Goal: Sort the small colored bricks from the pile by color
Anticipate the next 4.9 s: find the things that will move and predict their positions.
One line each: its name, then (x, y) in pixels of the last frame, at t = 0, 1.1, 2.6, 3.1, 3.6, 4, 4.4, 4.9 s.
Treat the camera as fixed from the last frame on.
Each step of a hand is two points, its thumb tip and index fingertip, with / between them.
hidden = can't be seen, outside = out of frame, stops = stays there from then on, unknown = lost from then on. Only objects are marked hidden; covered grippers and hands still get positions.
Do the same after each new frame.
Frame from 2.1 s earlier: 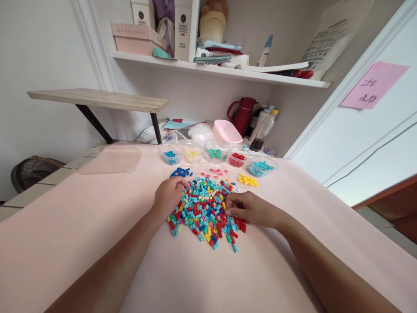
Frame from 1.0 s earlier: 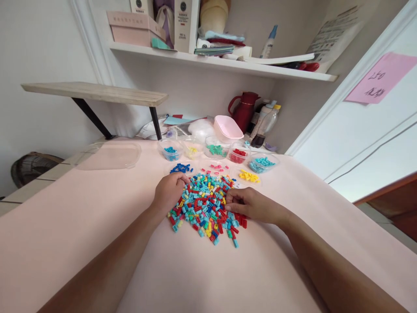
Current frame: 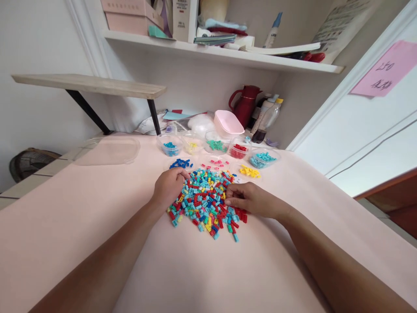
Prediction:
right hand: (227, 203)/(236, 205) (226, 200)/(236, 204) (235, 205)/(236, 206) (248, 247)/(230, 220) (240, 246)/(226, 219) (232, 229)/(226, 218) (231, 222)/(230, 219) (228, 221)/(228, 218)

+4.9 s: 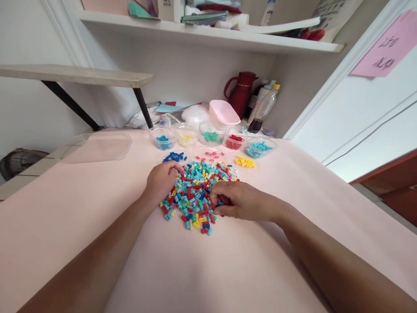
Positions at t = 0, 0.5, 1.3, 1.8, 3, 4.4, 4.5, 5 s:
left hand: (174, 172)/(183, 173) (174, 172)/(183, 174) (174, 172)/(183, 173) (174, 172)/(183, 173) (173, 170)/(182, 172) (148, 219)/(137, 195) (152, 216)/(141, 192) (181, 198)/(176, 176)
right hand: (222, 213)/(221, 210) (219, 212)/(220, 210) (216, 212)/(220, 210) (215, 212)/(220, 209) (217, 184)/(221, 187) (228, 168)/(224, 170) stops

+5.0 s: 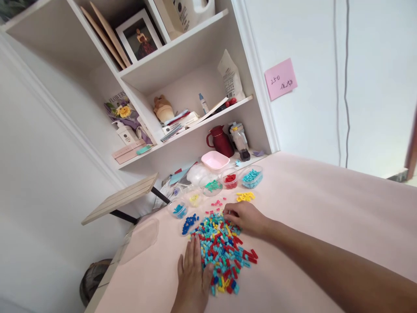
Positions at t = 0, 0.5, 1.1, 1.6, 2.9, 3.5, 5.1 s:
pile of mixed colored bricks: (220, 249) (216, 234) (216, 231) (213, 237) stops
left hand: (205, 262)/(197, 241) (230, 276)/(239, 264) (223, 257)/(227, 243) (172, 238)/(175, 238) (190, 239)/(194, 242) stops
right hand: (227, 217)/(228, 220) (234, 194)/(238, 199) (234, 197)/(237, 201) (252, 208)/(245, 210) (239, 213)/(230, 213) (236, 219)/(231, 219) (220, 186)/(221, 189)

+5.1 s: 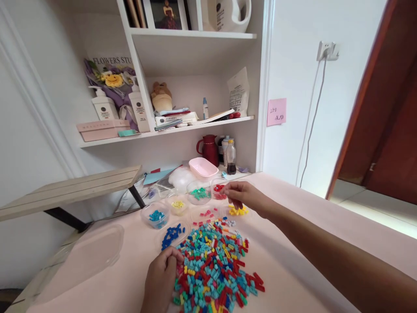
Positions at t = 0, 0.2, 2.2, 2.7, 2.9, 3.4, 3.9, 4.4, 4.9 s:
right hand: (225, 193)/(222, 197) (238, 217)/(237, 221) (219, 183)/(217, 184) (240, 180)/(238, 179) (245, 177)/(241, 176) (249, 225)/(245, 227) (254, 251)/(249, 243) (255, 251)/(248, 241) (257, 255)/(248, 244)

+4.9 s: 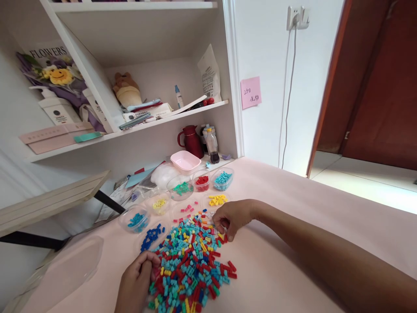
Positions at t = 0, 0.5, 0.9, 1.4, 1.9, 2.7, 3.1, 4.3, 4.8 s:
right hand: (232, 244)/(224, 235) (230, 244)/(226, 237) (229, 242)/(225, 236) (228, 240)/(226, 235) (232, 254)/(228, 237) (225, 241)/(224, 235) (220, 234)/(224, 232) stops

